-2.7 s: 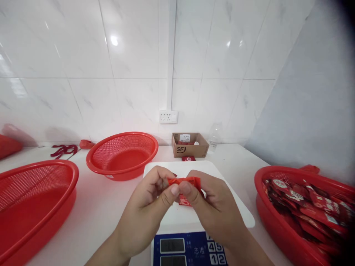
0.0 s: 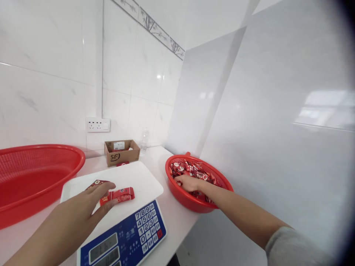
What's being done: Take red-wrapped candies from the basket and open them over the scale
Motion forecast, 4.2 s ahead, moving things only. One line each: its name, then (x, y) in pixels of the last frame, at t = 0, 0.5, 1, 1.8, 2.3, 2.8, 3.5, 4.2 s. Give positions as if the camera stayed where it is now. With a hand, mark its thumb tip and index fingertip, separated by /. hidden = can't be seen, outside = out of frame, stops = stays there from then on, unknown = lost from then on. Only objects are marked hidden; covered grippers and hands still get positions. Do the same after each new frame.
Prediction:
red candy with gold-edged wrapper: hidden (180, 168) (180, 162) (94, 173) (99, 190) (98, 205) stops
orange-red candy with gold lettering: hidden hidden hidden (110, 168) (128, 158) (110, 180) (102, 178) (100, 178)
red candy with cartoon print: hidden hidden hidden (126, 174) (143, 164) (126, 184) (129, 179) (127, 181)
left hand: (110, 193)/(113, 186) (113, 194)/(115, 188) (115, 194)/(117, 189) (92, 171)/(97, 176) (99, 190)/(106, 193) (107, 174)/(112, 177) (100, 174)/(98, 174) (110, 177)/(106, 182)
right hand: (173, 185)/(173, 183) (180, 170)/(180, 168) (179, 164)/(179, 163) (108, 169)/(116, 177) (126, 162)/(132, 167) (112, 189)/(116, 189) (110, 180)/(112, 188) (108, 182)/(111, 189)

